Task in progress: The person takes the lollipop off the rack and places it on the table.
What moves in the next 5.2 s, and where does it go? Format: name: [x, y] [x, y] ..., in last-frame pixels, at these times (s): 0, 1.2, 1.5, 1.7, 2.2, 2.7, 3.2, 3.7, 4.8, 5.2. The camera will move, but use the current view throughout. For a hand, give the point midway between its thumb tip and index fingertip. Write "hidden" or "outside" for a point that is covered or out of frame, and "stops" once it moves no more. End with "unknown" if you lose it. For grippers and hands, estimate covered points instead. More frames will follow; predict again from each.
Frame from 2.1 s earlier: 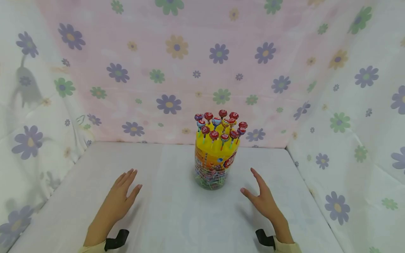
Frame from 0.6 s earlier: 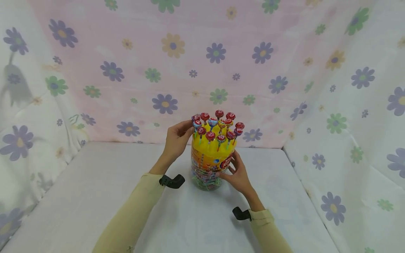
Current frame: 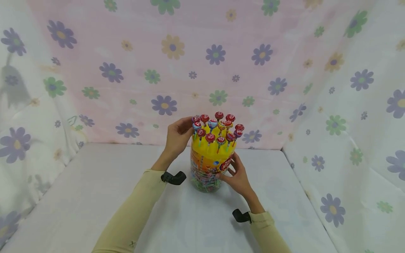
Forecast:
purple lollipop: [196, 119] [175, 126] [168, 137] [167, 146] [164, 158] [164, 162] stops
left hand: [192, 123] [171, 129] [165, 139] [163, 148] [160, 160] [159, 165] [159, 164] [158, 164] [168, 137] [187, 127]

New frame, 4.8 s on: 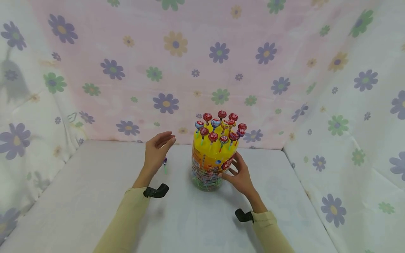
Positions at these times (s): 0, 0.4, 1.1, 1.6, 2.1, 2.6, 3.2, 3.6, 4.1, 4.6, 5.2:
blue lollipop with green stick: [199, 125] [199, 125] [199, 125] [198, 124] [195, 118] [184, 122] [162, 139] [156, 149] [157, 159] [161, 159] [162, 160]
left hand: [170, 136] [189, 126] [194, 126] [194, 125] [190, 119] [180, 124] [159, 140] [152, 150] [154, 159] [157, 159] [158, 159]

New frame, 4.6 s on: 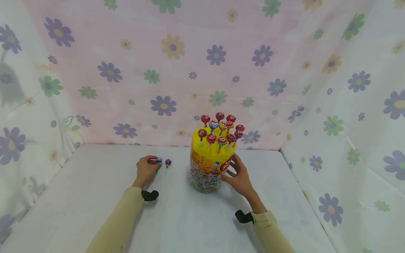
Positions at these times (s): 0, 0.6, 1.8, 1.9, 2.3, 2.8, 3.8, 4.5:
dark red lollipop with green stick: [202, 134] [202, 134] [202, 134] [202, 134] [202, 134] [203, 133] [201, 125] [170, 131]
left hand: [155, 161] [156, 161] [172, 142] [177, 141] [192, 136] [198, 136] [196, 127] [168, 134]

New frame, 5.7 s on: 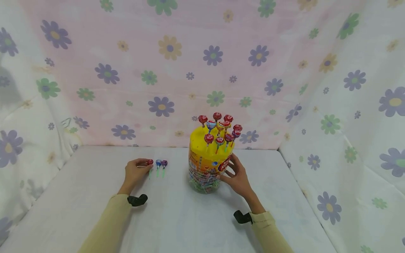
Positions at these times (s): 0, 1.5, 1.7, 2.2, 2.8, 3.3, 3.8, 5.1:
red lollipop with yellow stick: [202, 119] [202, 119] [202, 119] [202, 119] [202, 119] [202, 119] [203, 120] [171, 132]
left hand: [147, 163] [147, 163] [145, 163] [153, 145] [185, 125] [198, 122] [199, 121] [167, 133]

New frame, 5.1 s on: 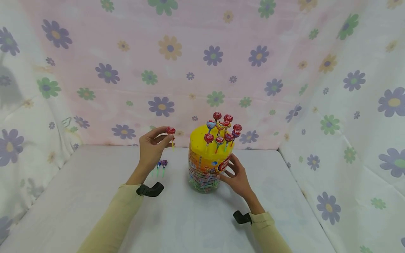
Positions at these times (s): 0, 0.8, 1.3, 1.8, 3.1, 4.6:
red lollipop with yellow stick: [171, 131] [149, 148] [141, 157] [144, 161] stops
left hand: [168, 132] [146, 148] [137, 157] [140, 161] [146, 149] [204, 141]

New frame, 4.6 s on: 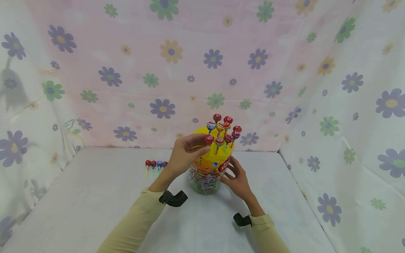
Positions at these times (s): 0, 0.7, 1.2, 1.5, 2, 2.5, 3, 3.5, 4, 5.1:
pinkish red lollipop with yellow stick: [209, 140] [208, 139] [209, 137] [206, 136] [197, 139] [179, 145] [160, 151] [143, 158] [140, 165] [141, 163]
left hand: [204, 142] [204, 140] [205, 138] [202, 139] [193, 142] [176, 147] [156, 152] [139, 159] [135, 166] [135, 161]

